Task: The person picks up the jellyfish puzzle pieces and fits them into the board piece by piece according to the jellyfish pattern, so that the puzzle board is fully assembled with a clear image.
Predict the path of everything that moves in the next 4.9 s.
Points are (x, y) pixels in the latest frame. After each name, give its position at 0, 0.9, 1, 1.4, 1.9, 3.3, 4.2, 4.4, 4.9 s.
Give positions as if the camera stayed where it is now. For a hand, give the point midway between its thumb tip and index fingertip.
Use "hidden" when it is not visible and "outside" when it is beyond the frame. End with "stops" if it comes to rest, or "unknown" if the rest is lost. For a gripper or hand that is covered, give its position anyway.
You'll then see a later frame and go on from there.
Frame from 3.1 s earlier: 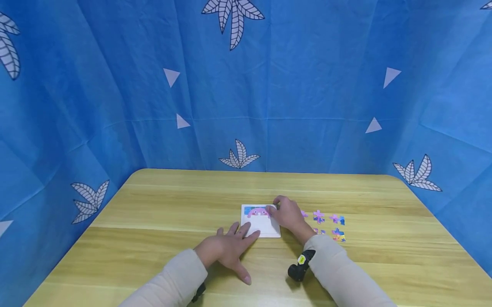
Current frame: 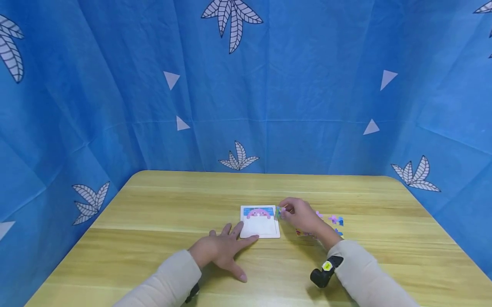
green and pink puzzle piece: (281, 212) (258, 219) (257, 219) (252, 219) stops
right hand: (281, 208) (264, 215) (263, 215) (257, 215) (252, 215) (255, 216) (280, 205) (294, 205) (315, 210)

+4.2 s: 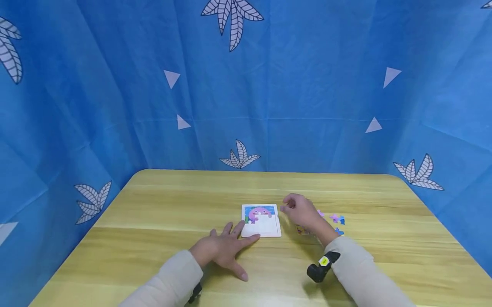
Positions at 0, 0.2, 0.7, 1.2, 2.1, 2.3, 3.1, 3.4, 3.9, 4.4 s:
pink and purple puzzle piece: (320, 214) (319, 214) (318, 215) (318, 215) (311, 213) (308, 213) (286, 215) (276, 216) (268, 216) (266, 218)
right hand: (282, 204) (296, 204) (317, 209) (317, 212) (311, 208) (308, 208) (287, 210) (277, 210) (269, 212) (268, 214)

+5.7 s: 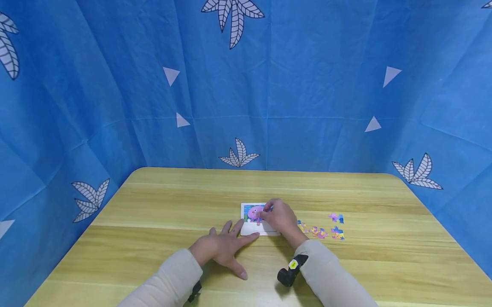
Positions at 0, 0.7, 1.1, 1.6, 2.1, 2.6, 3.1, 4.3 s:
right hand: (263, 212) (264, 213) (264, 214) (277, 203) (307, 201) (334, 204) (339, 215) (338, 209)

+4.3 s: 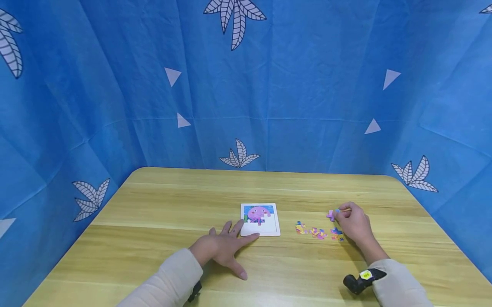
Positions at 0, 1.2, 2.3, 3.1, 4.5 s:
pink and blue puzzle piece: (334, 214) (296, 214) (270, 217) stops
right hand: (337, 210) (301, 211) (272, 213) stops

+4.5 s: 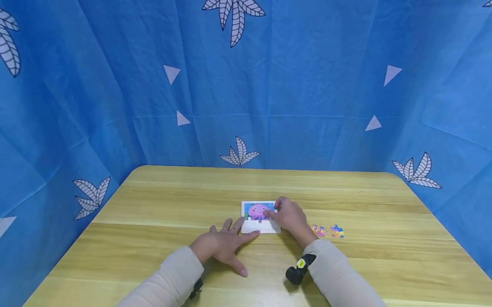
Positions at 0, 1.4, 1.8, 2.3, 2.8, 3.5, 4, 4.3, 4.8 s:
yellow-orange corner puzzle piece: hidden (300, 225) (301, 224) (300, 223) (297, 221) (285, 219) (272, 220) (265, 220) (255, 222)
right hand: (272, 211) (297, 220) (299, 224) (298, 223) (296, 219) (285, 211) (273, 213) (266, 213) (258, 215)

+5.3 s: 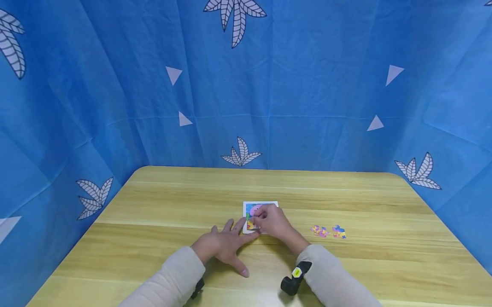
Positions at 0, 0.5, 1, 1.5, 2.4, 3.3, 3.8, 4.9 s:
right hand: (254, 219) (254, 220) (252, 220) (255, 219) (255, 219) (271, 211) (295, 212) (313, 229)

